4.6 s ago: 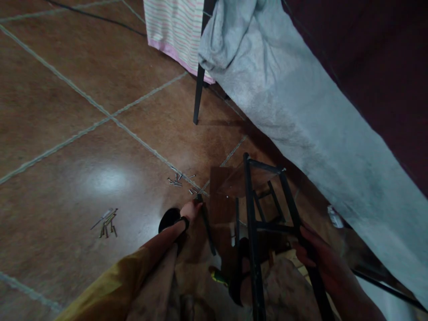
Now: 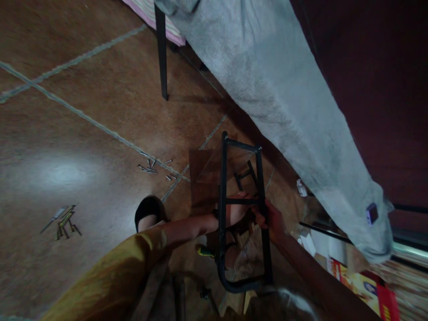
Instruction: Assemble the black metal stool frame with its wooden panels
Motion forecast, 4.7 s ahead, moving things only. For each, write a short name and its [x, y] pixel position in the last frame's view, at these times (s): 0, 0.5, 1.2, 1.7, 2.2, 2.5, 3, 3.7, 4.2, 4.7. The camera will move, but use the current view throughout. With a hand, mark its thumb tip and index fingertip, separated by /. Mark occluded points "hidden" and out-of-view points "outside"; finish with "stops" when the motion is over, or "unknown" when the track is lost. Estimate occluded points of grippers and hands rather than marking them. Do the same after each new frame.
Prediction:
black metal stool side frame: [242, 202] [242, 203] [241, 204] [241, 205] [240, 205] [239, 202] [243, 213] [247, 210] [248, 211] [250, 206]
small metal screw: hidden hidden hidden hidden [172, 177] [166, 161] [280, 207] hidden hidden hidden
right hand: [264, 200]/[256, 201] [263, 200]/[255, 202] [263, 201]/[256, 203] [262, 201]/[254, 203] [262, 201]/[253, 204] [263, 197]/[255, 207] [263, 200]/[260, 203] [264, 199]/[263, 203] stops

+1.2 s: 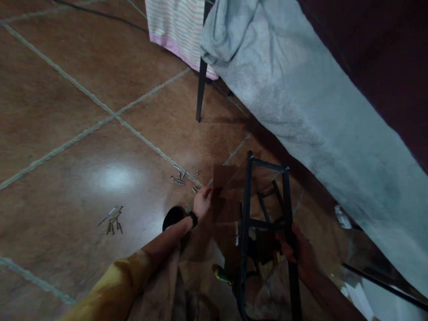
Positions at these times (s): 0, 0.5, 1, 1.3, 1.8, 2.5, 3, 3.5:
black metal stool side frame: [266, 226] [265, 227] [264, 227] [264, 224] [268, 237] [273, 234] [274, 236] [277, 230]
small metal screw: hidden hidden [198, 189] [196, 175] [314, 237] hidden hidden hidden
left hand: [211, 192]/[214, 191] [193, 195]/[195, 191] [195, 195]/[197, 193] [198, 178]/[197, 177] [327, 240]/[311, 236] [299, 230]/[298, 230] [298, 231]/[291, 226] [303, 232]/[294, 229]
right hand: [292, 226]/[283, 228] [291, 227]/[281, 228] [290, 226]/[280, 228] [293, 222]/[283, 232] [292, 226]/[288, 229] [293, 225]/[292, 230] stops

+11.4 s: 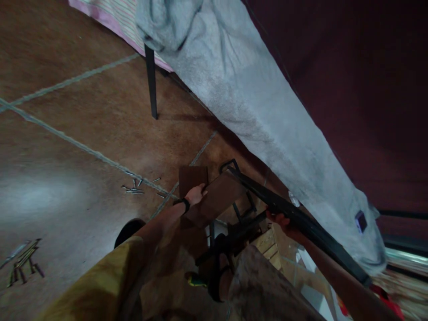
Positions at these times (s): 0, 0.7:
dark brown wooden panel: [215, 200] [193, 209]
left hand: [208, 193]/[207, 187] [190, 195]/[193, 193]

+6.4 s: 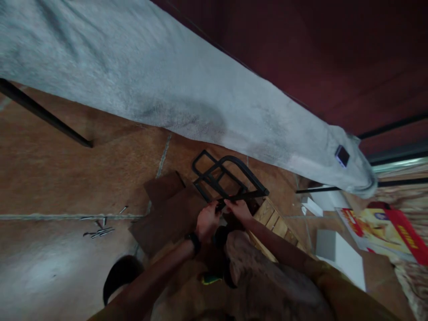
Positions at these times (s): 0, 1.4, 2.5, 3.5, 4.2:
black metal stool side frame: [231, 181] [236, 188] [236, 188] [224, 193] [205, 200]
straight black metal bar: hidden [195, 246] [195, 249] [182, 253] [195, 246]
small metal screw: hidden hidden [92, 233] [143, 179] hidden
left hand: [219, 213]/[221, 207] [95, 248]/[101, 242] [93, 240]/[97, 234] [145, 184]/[143, 182] [212, 160]/[220, 169]
right hand: [226, 202]/[225, 202] [222, 209]/[224, 209] [223, 210]/[225, 209] [221, 208]/[217, 209] [221, 211]/[215, 204]

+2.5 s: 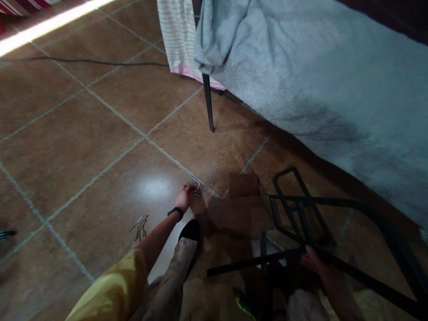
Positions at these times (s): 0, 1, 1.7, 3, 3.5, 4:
black metal stool side frame: [341, 236] [318, 230] [291, 223] [287, 219] [312, 227] [341, 231]
straight black metal bar: [254, 261] [249, 257] [268, 265] [271, 279] [273, 259] [262, 256]
small metal screw: [194, 187] [255, 171] hidden [352, 189] hidden hidden
left hand: [193, 192]/[195, 189] [257, 176]/[252, 173] [352, 190]/[355, 206] [359, 190]/[350, 190] unknown
right hand: [308, 249]/[307, 249] [307, 246]/[299, 242] [306, 250]/[301, 236] [307, 254]/[301, 237] [314, 250]/[309, 241] [323, 244]/[313, 242]

